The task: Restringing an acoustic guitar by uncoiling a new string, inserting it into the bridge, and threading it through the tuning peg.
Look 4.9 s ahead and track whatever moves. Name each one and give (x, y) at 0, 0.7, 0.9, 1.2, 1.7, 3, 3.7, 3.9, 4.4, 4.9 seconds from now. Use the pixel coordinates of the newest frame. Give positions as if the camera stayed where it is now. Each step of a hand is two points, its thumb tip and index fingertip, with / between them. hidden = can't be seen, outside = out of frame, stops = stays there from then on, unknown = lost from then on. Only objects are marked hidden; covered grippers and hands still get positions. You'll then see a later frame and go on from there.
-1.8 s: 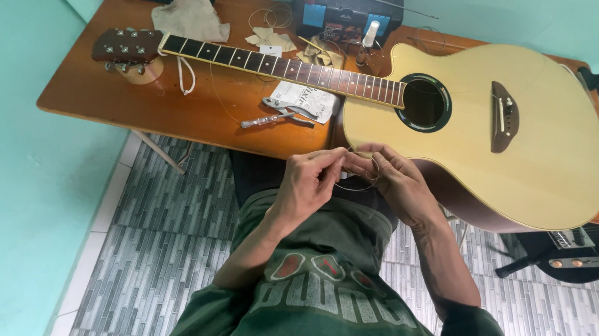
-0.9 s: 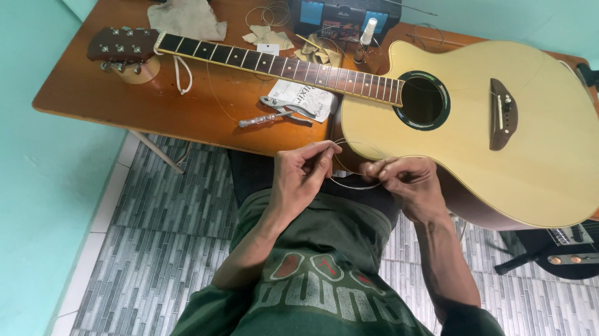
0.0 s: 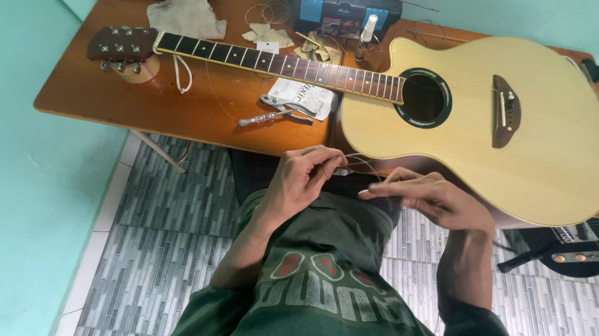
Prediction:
coiled metal guitar string: (357, 170) (354, 183) (356, 200) (351, 181) (350, 179) (354, 175) (341, 179) (353, 181) (351, 191) (349, 182)
left hand: (339, 162)/(345, 157) (353, 179)/(356, 168) (354, 176)/(368, 184) (341, 157)/(354, 161) (340, 156)/(350, 162) (344, 156)/(354, 154) (329, 158)/(350, 165) (334, 162)/(356, 164) (354, 176)/(368, 178) (339, 163)/(351, 160)
right hand: (405, 204)/(367, 186) (409, 192)/(405, 193) (378, 185)/(383, 178) (349, 211)/(366, 154) (348, 199)/(343, 184) (387, 185)/(393, 161) (389, 181)/(391, 168) (387, 185)/(386, 173) (383, 179)/(383, 169) (420, 169)/(440, 153)

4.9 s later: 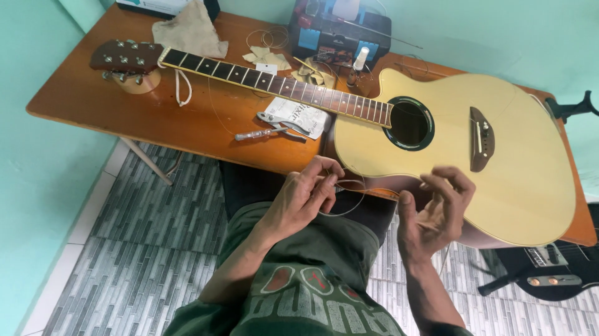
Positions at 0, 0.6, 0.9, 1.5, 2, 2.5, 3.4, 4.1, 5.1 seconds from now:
coiled metal guitar string: (341, 197) (348, 212) (348, 211) (337, 215) (335, 210) (338, 213) (325, 186) (347, 186) (337, 199)
left hand: (332, 179)/(343, 177) (340, 187)/(350, 191) (346, 194)/(353, 196) (336, 187)/(343, 197) (342, 188)/(340, 197) (338, 182)/(340, 191) (310, 158)/(313, 169) (342, 178)/(346, 165) (337, 177)/(339, 177)
right hand: (407, 187)/(425, 174) (365, 187)/(357, 189) (378, 179)/(354, 195) (352, 186)/(364, 211) (348, 199)/(359, 217) (392, 167)/(372, 181) (399, 195)/(377, 192) (357, 179)/(360, 175) (336, 218)/(334, 216)

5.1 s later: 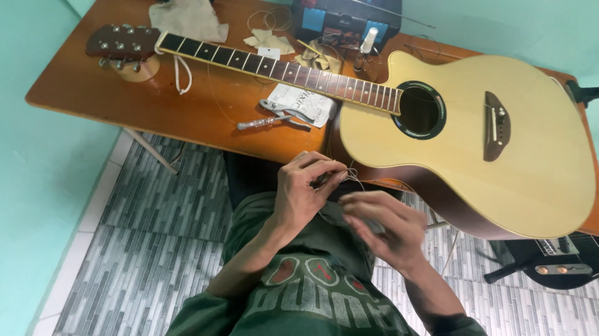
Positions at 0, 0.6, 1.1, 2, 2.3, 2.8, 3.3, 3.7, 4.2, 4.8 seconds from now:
coiled metal guitar string: (344, 191) (349, 210) (349, 235) (337, 226) (351, 224) (328, 230) (344, 223) (341, 228) (364, 215) (340, 216)
left hand: (344, 168)/(346, 168) (354, 188)/(357, 183) (351, 194)/(361, 199) (342, 193)/(348, 196) (344, 196)/(356, 202) (341, 193)/(351, 198) (343, 191)/(353, 198) (349, 195)/(356, 206) (356, 209)/(363, 210) (351, 200)/(358, 211)
right hand: (343, 211)/(341, 209) (357, 180)/(358, 175) (358, 187)/(356, 183) (352, 190)/(347, 189) (356, 193)/(354, 189) (352, 187)/(347, 186) (347, 199)/(351, 191) (352, 203)/(354, 193) (360, 187)/(359, 188) (356, 191)/(352, 195)

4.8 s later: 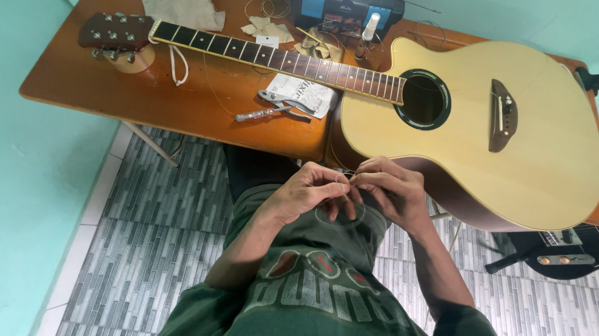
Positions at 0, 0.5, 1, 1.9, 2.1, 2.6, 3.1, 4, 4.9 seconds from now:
coiled metal guitar string: (341, 206) (333, 219) (327, 207) (330, 215) (344, 224) (339, 202) (349, 202) (350, 213) (337, 228)
left hand: (352, 190)/(360, 202) (349, 196)/(356, 210) (345, 196)/(352, 209) (346, 195)/(354, 207) (350, 193)/(362, 203) (349, 187)/(352, 200) (350, 186)/(362, 196) (352, 191)/(365, 208) (356, 201)/(371, 210)
right hand: (358, 181)/(353, 185) (359, 180)/(354, 192) (363, 177)/(349, 188) (360, 180)/(354, 188) (365, 177)/(361, 188) (361, 179)/(354, 186) (374, 165)/(366, 159) (356, 186)/(358, 187) (364, 191)/(367, 195)

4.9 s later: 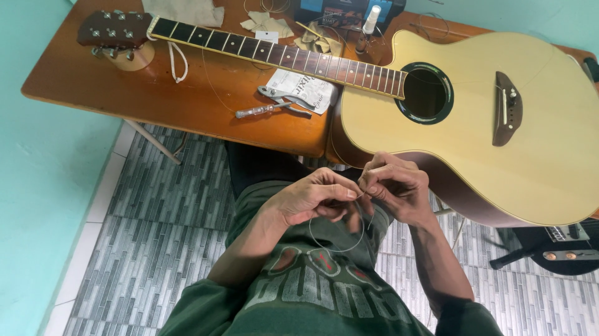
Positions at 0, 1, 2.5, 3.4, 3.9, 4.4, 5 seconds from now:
coiled metal guitar string: (337, 225) (350, 204) (360, 212) (356, 229) (358, 221) (368, 218) (348, 230)
left hand: (356, 198)/(371, 206) (357, 187)/(369, 192) (361, 192)/(365, 184) (358, 196)/(364, 189) (357, 184)/(360, 176) (360, 188)/(369, 187) (360, 209)/(366, 202)
right hand: (364, 187)/(367, 191) (363, 175)/(360, 178) (365, 178)/(360, 180) (366, 182)/(357, 184) (364, 175)/(359, 171) (364, 177)/(360, 185) (364, 188)/(360, 197)

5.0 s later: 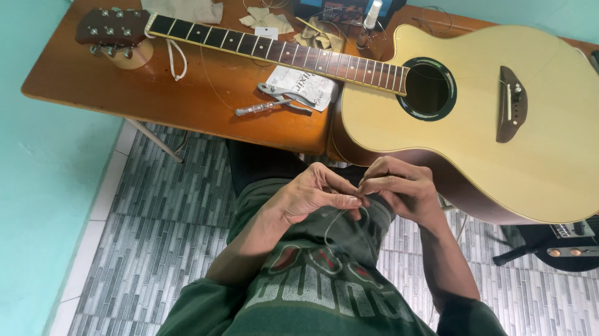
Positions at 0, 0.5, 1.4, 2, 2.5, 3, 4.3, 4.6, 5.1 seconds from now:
coiled metal guitar string: (348, 229) (357, 204) (356, 204) (345, 214) (338, 220) (345, 219) (357, 201) (350, 194) (342, 203)
left hand: (360, 208)/(366, 200) (362, 183)/(363, 177) (359, 176)/(362, 177) (355, 173)/(361, 168) (351, 177)/(355, 174) (352, 178)/(357, 174) (354, 183)/(362, 188) (354, 175)/(364, 176) (352, 174)/(365, 173)
right hand: (364, 186)/(360, 195) (361, 178)/(365, 177) (365, 174)/(366, 163) (367, 166)/(364, 166) (367, 171)/(360, 176) (366, 177)/(368, 160) (369, 188)/(355, 179) (376, 165)/(352, 155) (383, 156)/(366, 147)

